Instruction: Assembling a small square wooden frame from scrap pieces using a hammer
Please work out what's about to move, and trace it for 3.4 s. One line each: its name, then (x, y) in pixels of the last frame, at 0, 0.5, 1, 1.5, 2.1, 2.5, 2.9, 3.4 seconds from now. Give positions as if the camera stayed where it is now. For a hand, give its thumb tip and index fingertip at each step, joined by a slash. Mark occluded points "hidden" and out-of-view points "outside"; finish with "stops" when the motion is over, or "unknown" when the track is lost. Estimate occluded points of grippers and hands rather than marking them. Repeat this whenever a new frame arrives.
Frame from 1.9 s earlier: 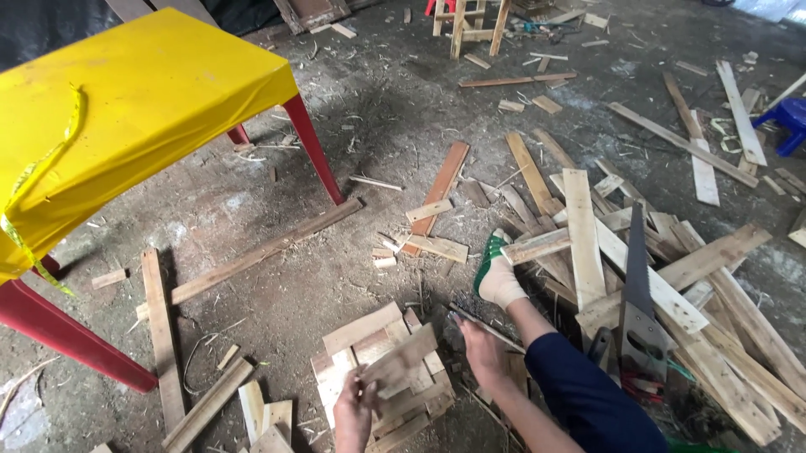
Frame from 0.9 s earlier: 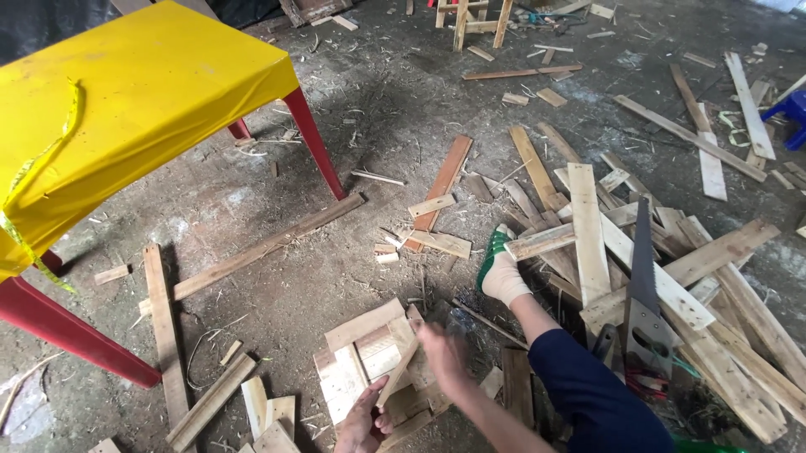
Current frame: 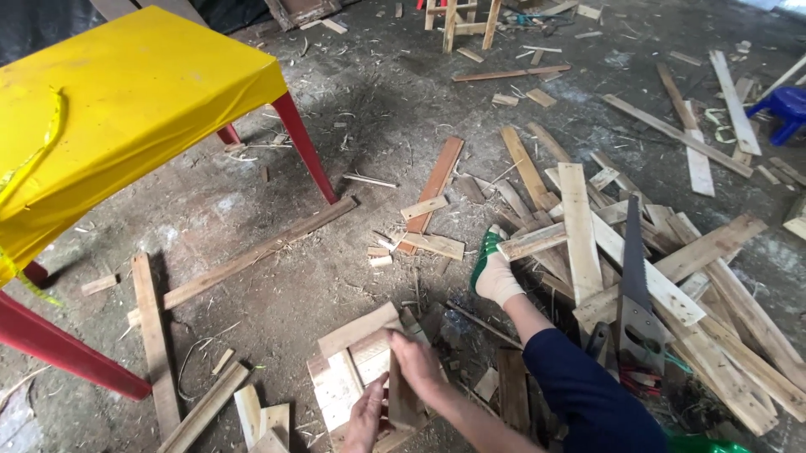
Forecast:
reddish piece of sandpaper: (394, 333) (380, 390) hidden hidden hidden (416, 331) (411, 345) (382, 381)
left hand: (375, 386)/(386, 373) (371, 400)/(392, 396) (362, 393)/(390, 393) (353, 394)/(389, 396) (355, 394)/(385, 399) (357, 398)/(383, 401) (357, 395)/(381, 397) (356, 396)/(387, 410)
right hand: (391, 337)/(391, 344) (393, 413)/(383, 391) (396, 380)/(393, 367) (376, 400)/(382, 393) (384, 419)/(374, 402) (414, 352)/(413, 329) (402, 364)/(401, 353) (389, 387)/(386, 373)

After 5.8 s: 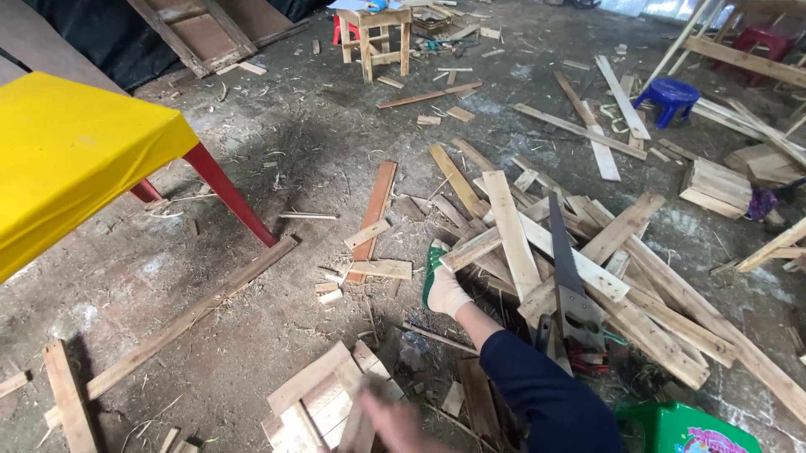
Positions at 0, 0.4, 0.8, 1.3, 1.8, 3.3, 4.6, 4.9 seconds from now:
short flat wooden slat: hidden hidden hidden (355, 432) (357, 427) (352, 429) (357, 428) (357, 413)
reddish piece of sandpaper: (369, 385) (370, 388) (371, 390) (372, 384) (373, 377) (398, 404) (365, 371) (337, 443)
right hand: (429, 277)/(438, 246) (432, 274)/(437, 245) (429, 277)/(434, 252) (427, 270)/(429, 249) (428, 264)/(425, 257) (423, 276)/(425, 252) (364, 383)/(357, 359) (354, 431)/(345, 412)

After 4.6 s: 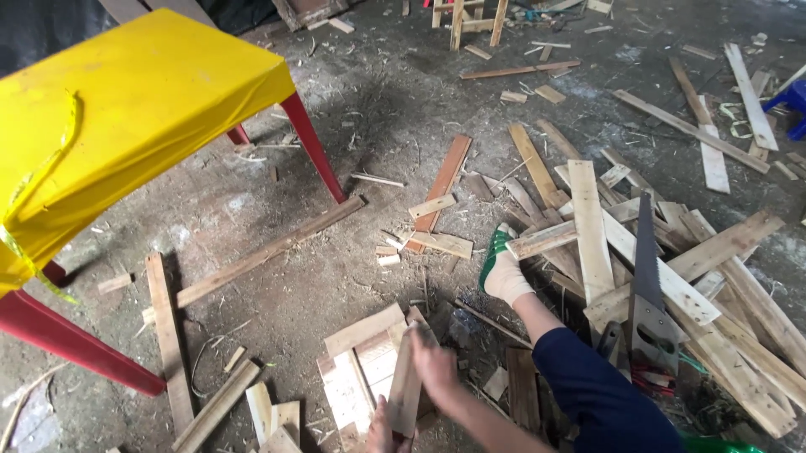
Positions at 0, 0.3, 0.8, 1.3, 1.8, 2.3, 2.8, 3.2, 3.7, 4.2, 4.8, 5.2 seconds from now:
short flat wooden slat: (405, 384) (407, 370) (411, 370) (432, 370) (436, 364) (424, 378) (432, 365) (427, 375) (402, 381) (388, 370) (383, 379) (384, 380)
reddish piece of sandpaper: (422, 333) (390, 393) (439, 318) (401, 379) (408, 372) (427, 351) (408, 369) (468, 320) (438, 401) (430, 336) (409, 331) (416, 327)
left hand: (378, 398)/(402, 396) (375, 401)/(396, 389) (396, 393)/(408, 392) (406, 403)/(414, 404) (404, 402)/(409, 397) (402, 406)/(407, 400) (401, 406)/(407, 403) (404, 411)/(412, 406) (387, 363)/(380, 338) (360, 390)/(357, 382) (367, 399)/(365, 394) (369, 398)/(365, 394)
right hand: (419, 345)/(417, 321) (406, 385)/(401, 367) (448, 329)/(443, 310) (408, 396)/(401, 374) (411, 394)/(402, 378) (432, 362)/(422, 346) (415, 388)/(406, 375) (467, 334)/(465, 335) (437, 387)/(423, 387) (434, 339)/(434, 345) (410, 336)/(414, 346) (415, 336)/(416, 345)

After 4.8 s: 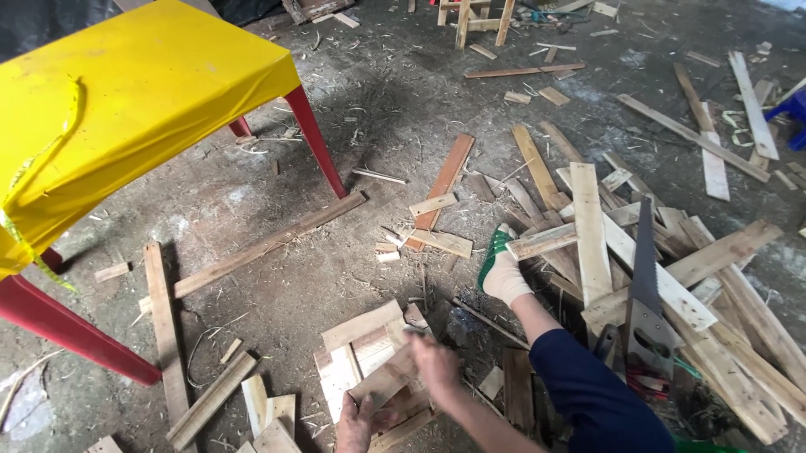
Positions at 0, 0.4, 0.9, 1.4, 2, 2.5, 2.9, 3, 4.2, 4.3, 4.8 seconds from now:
short flat wooden slat: (387, 379) (387, 379) (393, 375) (391, 373) (390, 384) (394, 380) (386, 362) (388, 368) (385, 389) stops
reddish piece of sandpaper: (413, 331) (420, 328) (418, 328) (388, 370) (417, 344) (432, 343) hidden hidden hidden hidden outside
left hand: (370, 398)/(369, 393) (372, 397)/(368, 393) (376, 404)/(355, 379) (372, 400)/(370, 397) (376, 404)/(364, 393) (372, 402)/(367, 393) (350, 384)/(354, 367) (347, 387)/(349, 363) (348, 412)/(341, 417) stops
right hand: (414, 336)/(418, 346) (419, 336)/(420, 345) (418, 336)/(425, 352) (385, 382)/(385, 378) (431, 345)/(422, 333) (425, 346)/(428, 360) (465, 440)/(465, 440) (462, 400)/(461, 368) (417, 372)/(421, 355) stops

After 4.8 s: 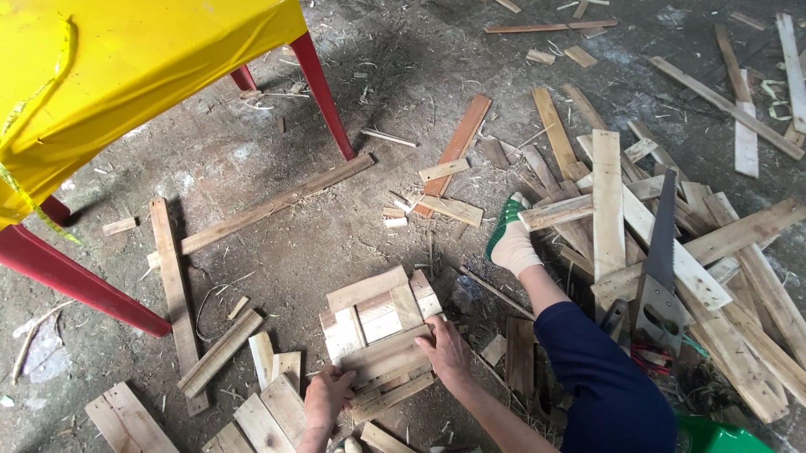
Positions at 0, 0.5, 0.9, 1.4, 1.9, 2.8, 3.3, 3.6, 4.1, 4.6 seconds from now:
left hand: (355, 375)/(349, 380) (347, 370)/(341, 368) (349, 366)/(346, 365) (349, 358)/(359, 357) (340, 374)/(346, 367) (339, 388)/(336, 382) (378, 390)/(356, 343) (383, 384)/(372, 345) (378, 388)/(373, 351) (377, 391)/(372, 350)
right hand: (419, 339)/(427, 322) (428, 335)/(426, 322) (425, 335)/(424, 323) (423, 332)/(425, 320) (425, 332)/(424, 321) (417, 341)/(416, 325) (428, 323)/(422, 322) (393, 332)/(407, 289) (402, 328)/(407, 286) (402, 330)/(406, 286)

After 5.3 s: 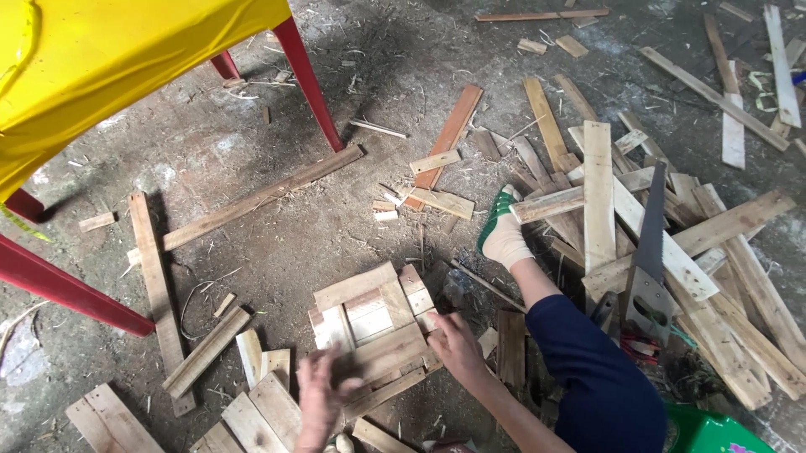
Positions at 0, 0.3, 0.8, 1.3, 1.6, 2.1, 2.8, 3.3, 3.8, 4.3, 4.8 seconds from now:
short flat wooden slat: (383, 355) (384, 353) (384, 354) (376, 350) (377, 350) (378, 350) (388, 344) (394, 340) (397, 342) (404, 345) (404, 340)
left hand: (353, 366)/(340, 342) (342, 385)/(340, 372) (339, 376)/(337, 372) (347, 326)/(335, 347) (364, 331)/(329, 328) (364, 330)/(334, 334) (364, 361)/(351, 357) (361, 358)/(351, 351) (365, 361)/(353, 345) (417, 360)/(417, 319) (413, 354)/(417, 317)
right hand: (433, 339)/(430, 314) (423, 361)/(422, 315) (422, 357)/(421, 315) (401, 357)/(399, 322) (404, 357)/(399, 322) (407, 355)/(400, 321) (411, 352)/(405, 319) (436, 330)/(437, 307) (435, 334)/(433, 316) (432, 351)/(435, 321) (432, 347)/(434, 318)

